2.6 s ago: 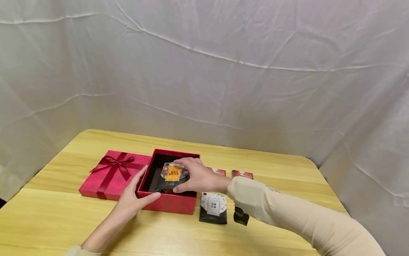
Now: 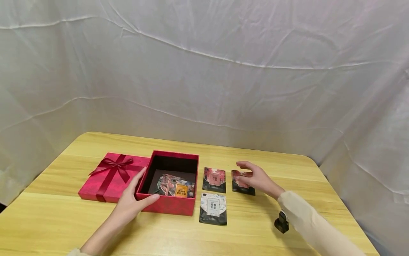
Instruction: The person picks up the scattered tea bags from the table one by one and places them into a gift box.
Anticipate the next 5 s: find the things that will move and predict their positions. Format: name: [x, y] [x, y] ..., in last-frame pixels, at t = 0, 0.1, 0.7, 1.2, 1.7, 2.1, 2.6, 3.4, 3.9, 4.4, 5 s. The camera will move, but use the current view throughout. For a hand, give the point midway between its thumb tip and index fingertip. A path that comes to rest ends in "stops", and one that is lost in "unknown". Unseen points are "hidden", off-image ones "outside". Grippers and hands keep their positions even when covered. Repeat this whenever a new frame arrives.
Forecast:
red and black tea bag: [242, 183] [242, 183] [242, 182] [243, 182] [242, 183] [242, 182] [239, 181] [240, 182] [239, 184] [237, 186] [234, 187]
right hand: [238, 170] [240, 172] [245, 180] [245, 183] [245, 183] [244, 183] [241, 181] [242, 182] [241, 185] [239, 187] [236, 188]

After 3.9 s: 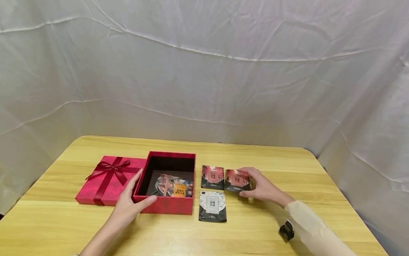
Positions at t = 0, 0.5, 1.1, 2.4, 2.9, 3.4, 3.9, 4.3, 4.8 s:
red and black tea bag: [237, 181] [235, 183] [232, 184] [222, 188] [216, 191] [210, 187] [203, 179] [197, 174] [189, 173]
right hand: [240, 181] [237, 183] [234, 184] [226, 188] [219, 192] [213, 188] [206, 180] [201, 175] [193, 173]

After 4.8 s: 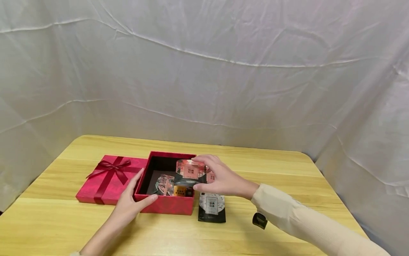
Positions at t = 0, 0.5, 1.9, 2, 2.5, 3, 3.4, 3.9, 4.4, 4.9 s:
red and black tea bag: [190, 173] [183, 171] [173, 173] [172, 175] [177, 188] stops
right hand: [194, 173] [187, 171] [175, 173] [173, 175] [172, 175] [187, 164] [200, 170] [210, 180] [217, 198] [220, 206]

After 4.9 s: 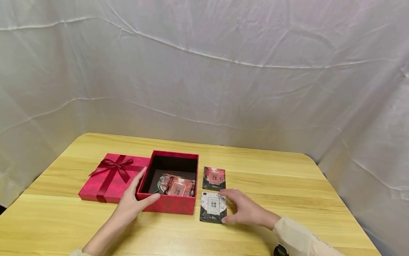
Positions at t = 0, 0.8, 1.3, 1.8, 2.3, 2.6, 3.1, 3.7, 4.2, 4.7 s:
white and black tea bag: [213, 208] [214, 207] [216, 207] [217, 208] [218, 206] [219, 205] [221, 201] [223, 195] [223, 188] [221, 183]
right hand: [222, 206] [218, 211] [219, 210] [221, 208] [223, 206] [224, 205] [225, 201] [229, 195] [230, 189] [227, 183]

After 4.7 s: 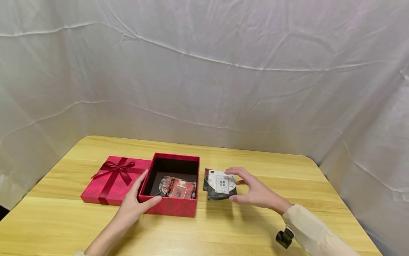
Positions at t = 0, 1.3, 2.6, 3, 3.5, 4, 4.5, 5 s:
white and black tea bag: [222, 185] [197, 178] [173, 170] [170, 173] [167, 176] [170, 187] stops
right hand: [228, 185] [203, 178] [177, 169] [174, 172] [170, 175] [172, 178] [187, 165] [204, 170]

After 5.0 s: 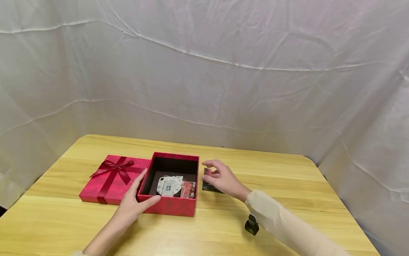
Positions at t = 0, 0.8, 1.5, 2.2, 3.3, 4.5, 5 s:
red and black tea bag: [211, 182] [211, 182] [215, 181] [216, 182] [218, 181] [223, 175] [221, 169]
right hand: [204, 170] [219, 178] [218, 181] [218, 181] [221, 181] [226, 176] [224, 169]

